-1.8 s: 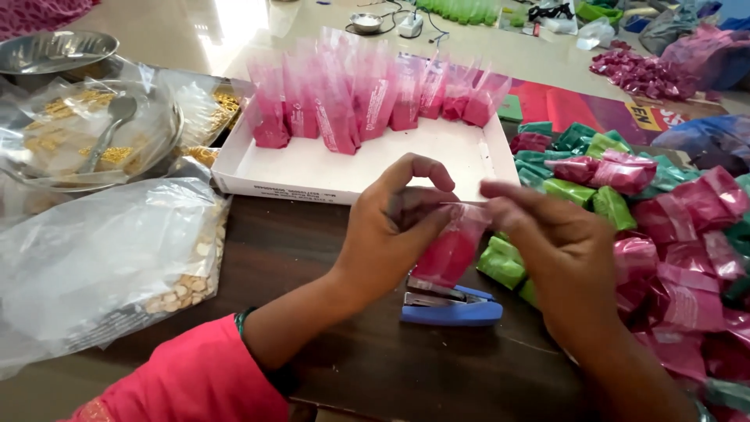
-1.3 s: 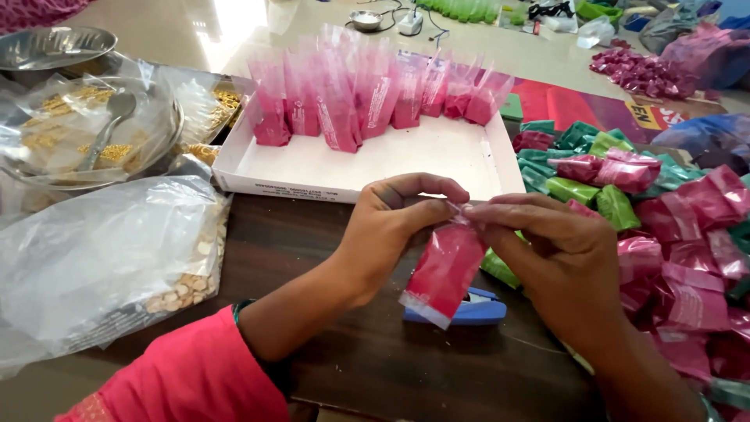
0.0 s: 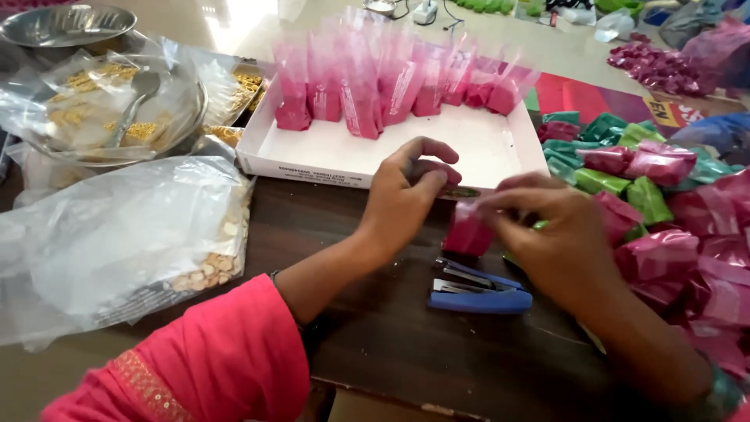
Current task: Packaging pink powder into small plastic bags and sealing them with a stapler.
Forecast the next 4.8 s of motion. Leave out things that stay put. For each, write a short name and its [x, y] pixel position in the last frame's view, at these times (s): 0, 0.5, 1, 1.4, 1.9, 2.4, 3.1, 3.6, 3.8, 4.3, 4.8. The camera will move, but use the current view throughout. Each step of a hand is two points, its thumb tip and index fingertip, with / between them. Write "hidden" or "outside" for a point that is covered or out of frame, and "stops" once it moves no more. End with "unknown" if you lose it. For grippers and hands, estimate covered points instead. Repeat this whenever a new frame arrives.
small folded pink powder packet: [468, 231] [468, 241] [476, 231] [481, 232] [470, 241] [467, 235] [465, 234] [459, 238] [454, 235] [455, 242] [452, 246]
left hand: [439, 174]/[449, 161] [441, 183]/[452, 178] [446, 185]/[455, 181] [446, 188]/[455, 185] [451, 191]/[461, 190] [449, 191]/[465, 183] [454, 191]/[469, 185] [449, 190]/[467, 185] [448, 190]/[468, 187] [443, 185]/[462, 181] [439, 183]/[459, 180]
right hand: [484, 216]/[480, 206] [499, 216]/[493, 207] [501, 221]/[493, 208] [508, 206]/[510, 205] [492, 215]/[499, 213] [492, 214]/[491, 197] [486, 219]/[482, 205] [471, 235]/[469, 222] [465, 240]/[462, 227] [479, 222]/[481, 209] [475, 225]/[477, 213]

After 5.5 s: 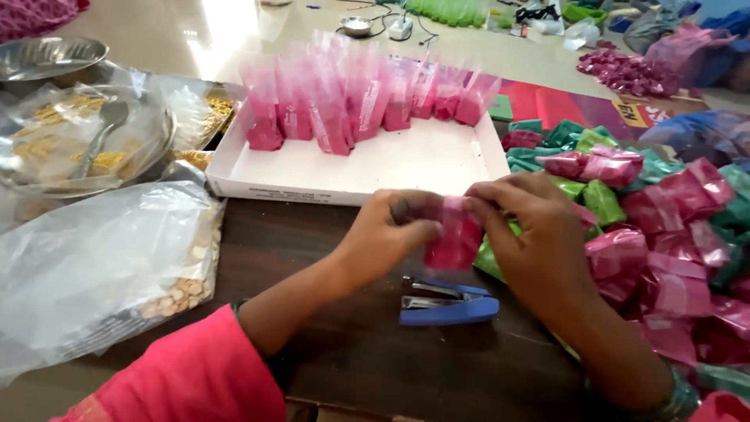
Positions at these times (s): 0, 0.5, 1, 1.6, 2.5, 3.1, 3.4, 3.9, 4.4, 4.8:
small folded pink powder packet: [454, 238] [442, 237] [448, 242] [460, 235] [452, 242] [447, 239] [444, 229] [445, 246] [440, 207] [425, 213]
left hand: [436, 226]/[450, 212] [435, 204]/[444, 202] [426, 202]/[436, 195] [441, 210]/[447, 199] [433, 204]/[445, 209] [436, 208]/[443, 206] [433, 208]/[434, 205] [440, 227]/[441, 217] [449, 217]/[454, 197] [436, 203]/[443, 197]
right hand: [473, 205]/[473, 196] [473, 211]/[467, 196] [475, 222]/[454, 203] [482, 205]/[477, 189] [480, 226]/[463, 209] [480, 231]/[456, 207] [496, 224]/[467, 195] [471, 234]/[461, 222] [480, 215]/[474, 197] [455, 225]/[448, 209]

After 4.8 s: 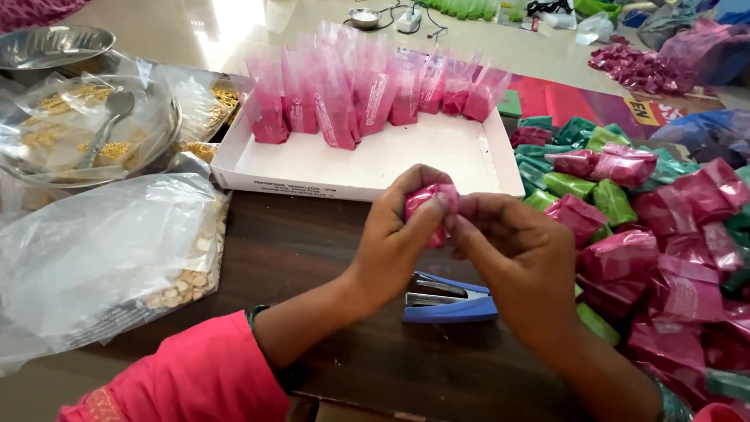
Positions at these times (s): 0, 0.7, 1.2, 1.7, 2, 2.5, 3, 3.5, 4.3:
small folded pink powder packet: [431, 209] [436, 213] [434, 205] [407, 193] [401, 188] [414, 193] [422, 194] stops
blue stapler: [450, 304] [450, 304] [450, 304] [450, 304] [428, 282] [450, 238] [455, 237] [461, 242] [475, 241]
left hand: [443, 199]/[450, 194] [446, 204]/[455, 197] [448, 197]/[451, 197] [414, 174]/[425, 181] [407, 165]/[420, 172] [429, 182]/[429, 181] [441, 192]/[439, 186] [433, 208]/[444, 196] [450, 228]/[448, 210]
right hand: [462, 222]/[455, 206] [464, 223]/[466, 211] [454, 234]/[456, 222] [432, 295]/[434, 252] [424, 303]/[424, 264] [446, 262]/[440, 223] [449, 265]/[443, 217] [444, 268]/[451, 219] [455, 251]/[459, 209]

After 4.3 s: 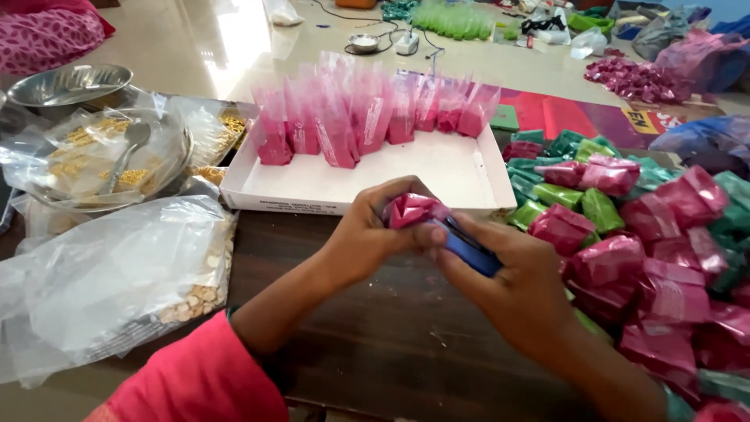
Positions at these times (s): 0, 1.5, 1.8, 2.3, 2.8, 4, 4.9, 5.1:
small folded pink powder packet: [414, 211] [615, 235] [650, 230] hidden hidden [640, 212] stops
blue stapler: [465, 247] [443, 309] stops
open pink powder packet: [371, 118] [371, 118] [371, 118] [411, 109] [426, 144] [426, 219] [443, 192] [439, 191]
left hand: [439, 236]/[438, 219] [419, 207]/[435, 196] [408, 212]/[416, 213] [412, 219]/[418, 221] [377, 188]/[383, 187] [425, 249]/[404, 210] [443, 229]/[450, 192] [442, 227]/[450, 195]
right hand: [445, 258]/[448, 218] [655, 232]/[651, 210] [671, 218]/[680, 207] [402, 128]/[386, 84] [413, 113]/[427, 111] [433, 250]/[441, 238] [459, 232]/[471, 197] [457, 235]/[453, 211]

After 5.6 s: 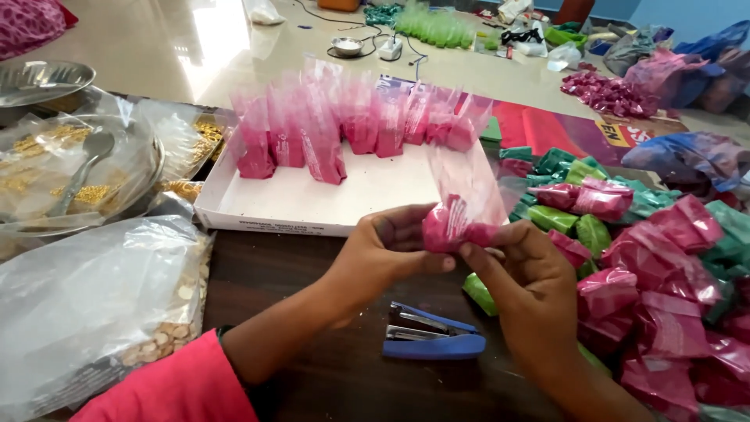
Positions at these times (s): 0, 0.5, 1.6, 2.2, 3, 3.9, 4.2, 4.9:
open pink powder packet: [455, 213] [452, 219] [460, 244] [427, 221] [467, 241] [492, 205] [485, 210] [474, 223]
left hand: [446, 261]/[450, 213] [453, 266]/[460, 235] [453, 281]/[460, 272] [442, 261]/[444, 261] [489, 205]/[476, 192] [458, 252]/[450, 225] [460, 260]/[452, 241] [451, 257]/[443, 245]
right hand: [471, 253]/[480, 246] [472, 247]/[463, 243] [516, 215]/[513, 197] [456, 269]/[458, 253] [454, 263]/[455, 259] [496, 241]/[507, 221] [490, 248]/[498, 220] [521, 198]/[547, 179]

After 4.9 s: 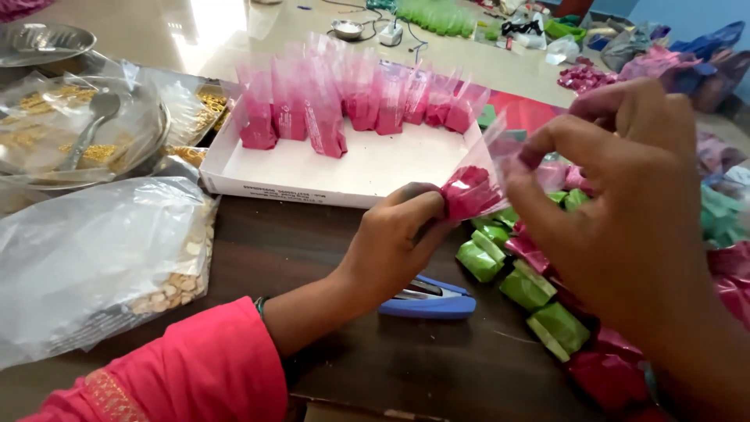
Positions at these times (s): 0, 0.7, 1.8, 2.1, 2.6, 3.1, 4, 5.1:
open pink powder packet: [476, 188] [464, 166] [441, 210] [474, 187] [484, 191] [480, 202] [454, 232] [445, 241]
left hand: [451, 224]/[444, 212] [452, 217]/[457, 196] [432, 186]/[421, 179] [462, 227]/[447, 207] [448, 226]/[440, 222] [457, 239]/[451, 226] [450, 216]/[444, 204] [440, 207]/[444, 206]
right hand: [522, 158]/[547, 141] [519, 188]/[559, 144] [445, 251]/[435, 224] [465, 228]/[461, 203] [471, 225]/[466, 197] [479, 227]/[477, 200] [477, 221]/[478, 209] [469, 227]/[461, 211]

